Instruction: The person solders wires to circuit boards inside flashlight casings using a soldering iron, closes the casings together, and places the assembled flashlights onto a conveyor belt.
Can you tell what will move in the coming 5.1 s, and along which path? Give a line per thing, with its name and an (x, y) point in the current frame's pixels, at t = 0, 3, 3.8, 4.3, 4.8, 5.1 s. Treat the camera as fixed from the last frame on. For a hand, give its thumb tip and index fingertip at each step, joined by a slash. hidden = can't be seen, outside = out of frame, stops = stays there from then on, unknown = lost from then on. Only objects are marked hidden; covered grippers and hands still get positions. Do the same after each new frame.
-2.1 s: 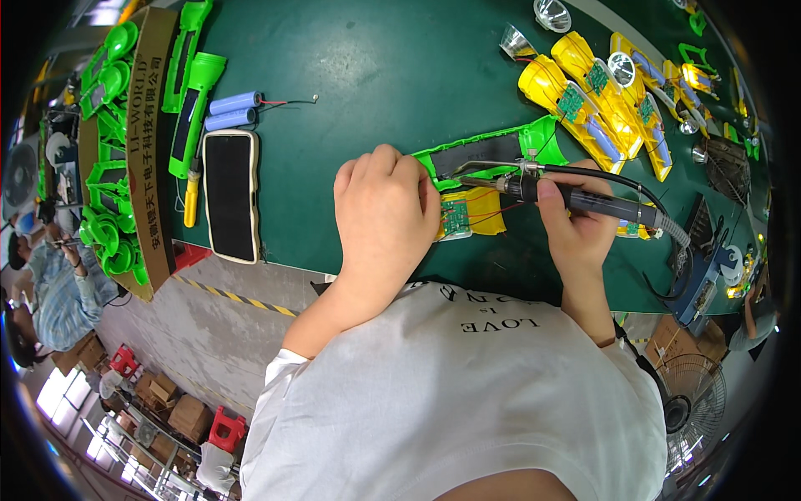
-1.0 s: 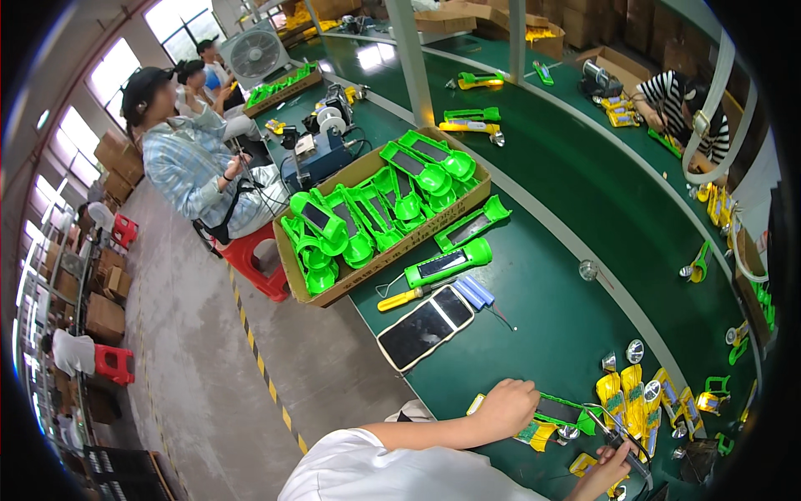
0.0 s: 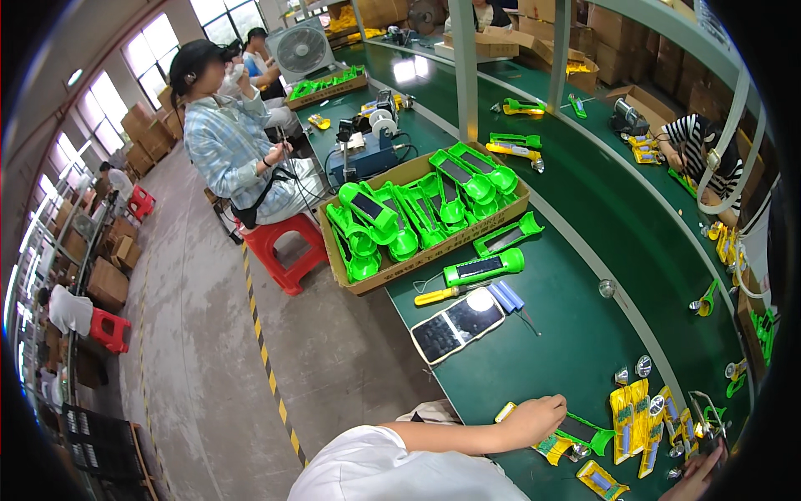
soldering iron: (708, 445) (603, 455) (604, 454) (612, 459) (635, 474) (638, 476)

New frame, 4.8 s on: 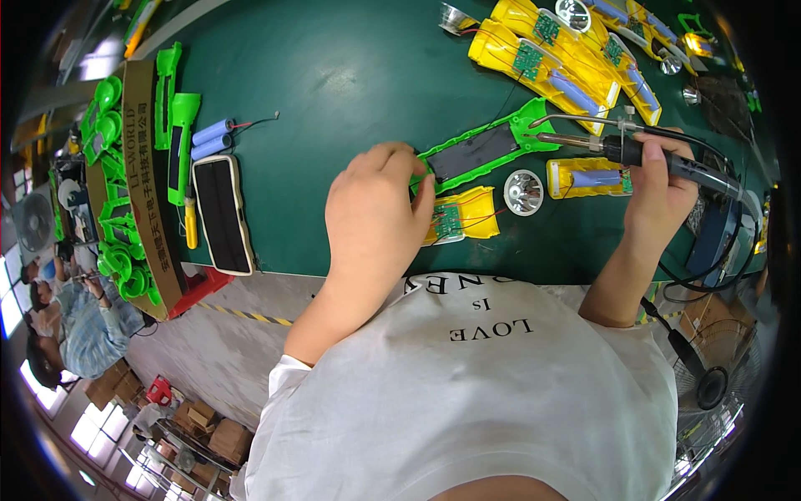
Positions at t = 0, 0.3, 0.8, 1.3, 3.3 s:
soldering iron: (651, 157) (659, 157) (662, 161) (609, 185) (578, 183)
green flashlight casing half: (482, 150) (483, 150) (447, 164) (442, 162) hidden
yellow flashlight casing half with circuit board: (447, 220) (447, 220) (460, 215) (467, 213) (467, 213)
left hand: (425, 176)/(417, 167) (449, 149)/(451, 134) (466, 220)/(461, 201) (459, 195)/(460, 186) unknown
right hand: (644, 139)/(642, 133) (661, 142)/(656, 138) (663, 148)/(658, 144) (597, 177)/(606, 165) (550, 180)/(558, 166)

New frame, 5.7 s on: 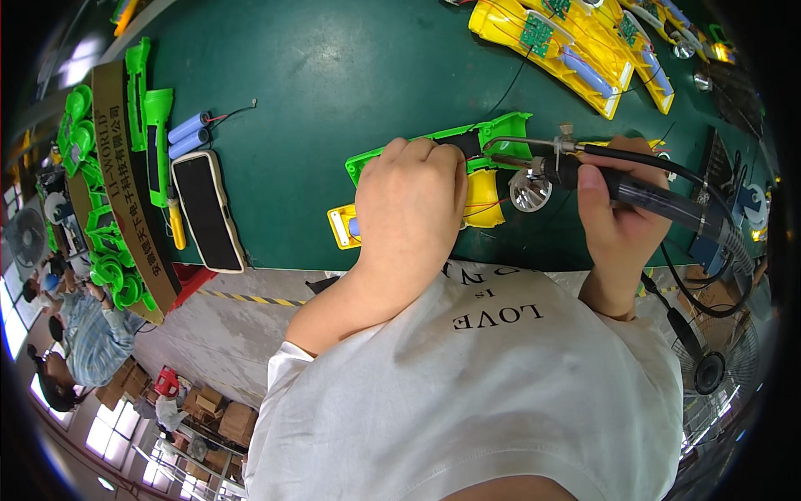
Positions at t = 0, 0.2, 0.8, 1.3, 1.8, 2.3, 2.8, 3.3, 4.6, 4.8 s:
soldering iron: (601, 182) (621, 187) (708, 215) (701, 169) (697, 159) (685, 145) (686, 153) (678, 165) (680, 311) (664, 328)
green flashlight casing half: hidden hidden (443, 145) (456, 164) (433, 222) (416, 216) (415, 205) (219, 21) hidden hidden
yellow flashlight casing half with circuit board: (468, 203) (468, 203) (468, 203) (468, 203) (427, 248) (441, 237) (445, 224) (247, 20) outside outside
yellow flashlight casing half with circuit board: (604, 156) (604, 156) (604, 156) (604, 156) (604, 156) (604, 156) (604, 156) (604, 156) (629, 155) (605, 147)
right hand: (574, 170)/(589, 159) (602, 174)/(614, 163) (698, 192)/(700, 192) (698, 148)/(690, 145) (691, 137)/(683, 133) (691, 134)/(682, 127) (681, 137)/(675, 131) (676, 150)/(672, 148) (687, 310)/(692, 300) (672, 321)/(673, 314)

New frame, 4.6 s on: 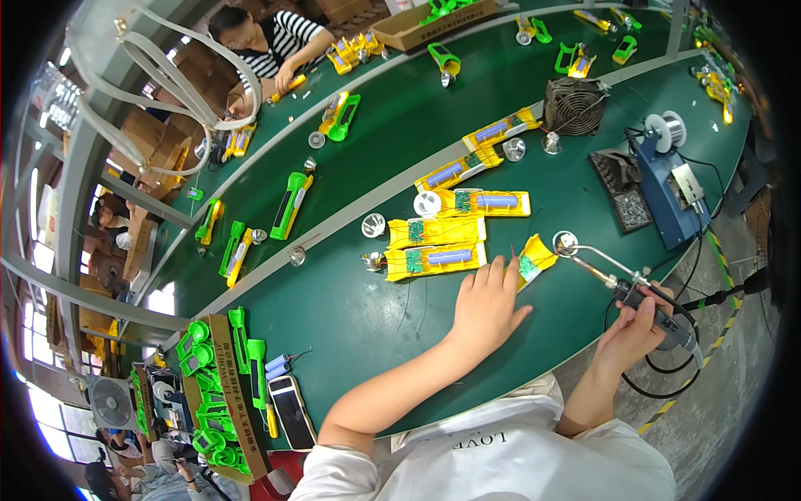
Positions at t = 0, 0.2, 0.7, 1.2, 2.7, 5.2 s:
soldering iron: (645, 307) (645, 333) (595, 350) (558, 358) (513, 374) (503, 380)
yellow flashlight casing half with circuit board: (526, 268) (515, 278) (429, 375) (438, 374) (438, 376) hidden
left hand: (526, 307)/(520, 264) (507, 307)/(503, 267) (425, 389)/(388, 365) (425, 373)/(421, 371) (419, 370)/(417, 366) unknown
right hand: (651, 298)/(647, 287) (645, 321)/(642, 316) (591, 340)/(588, 336) (554, 351)/(552, 342) (504, 374)/(514, 359) (491, 383)/(508, 362)

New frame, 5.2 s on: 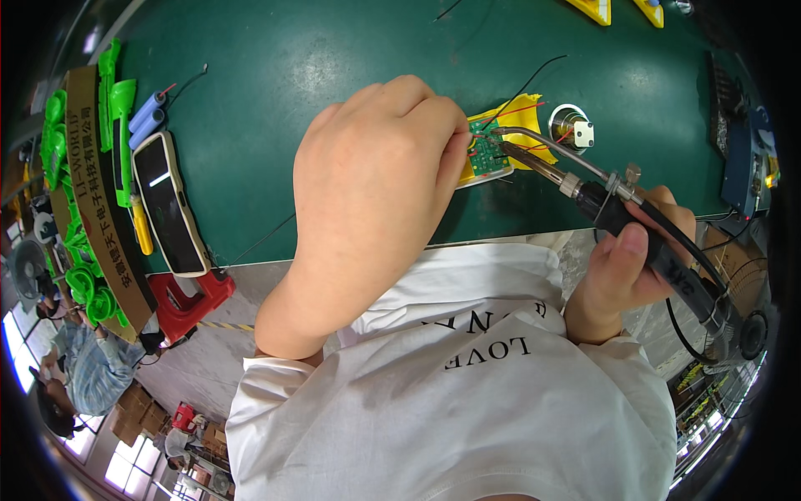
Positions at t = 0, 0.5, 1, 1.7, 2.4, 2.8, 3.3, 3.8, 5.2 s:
soldering iron: (632, 230) (635, 235) (632, 231) (677, 222) (652, 234) (645, 228) (642, 224) (699, 219) (656, 233)
yellow flashlight casing half with circuit board: hidden (475, 153) (472, 152) (437, 161) (450, 149) (449, 145) (447, 148) (449, 150) (442, 152)
right hand: (620, 229)/(639, 200) (626, 238)/(648, 209) (621, 234)/(641, 201) (685, 229)/(677, 207) (652, 237)/(653, 210) (642, 227)/(646, 201) (641, 222)/(642, 195) (706, 212)/(695, 189) (660, 230)/(664, 205)

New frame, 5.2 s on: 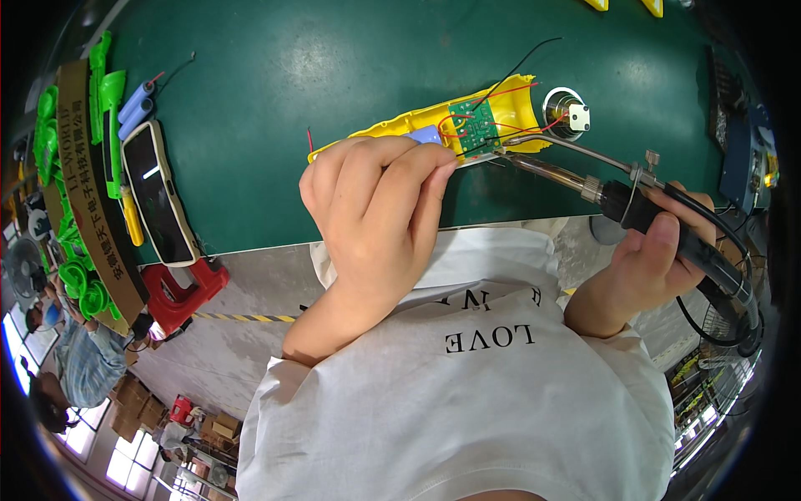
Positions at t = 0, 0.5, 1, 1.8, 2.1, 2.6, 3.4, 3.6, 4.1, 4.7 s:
soldering iron: (656, 220) (650, 215) (644, 208) (646, 206) (648, 207) (645, 205) (644, 210) (661, 209) (709, 172) (729, 123)
yellow flashlight casing half with circuit board: (432, 134) (429, 132) hidden hidden (430, 131) (430, 131) (432, 127) (433, 126) (343, 189) (343, 189)

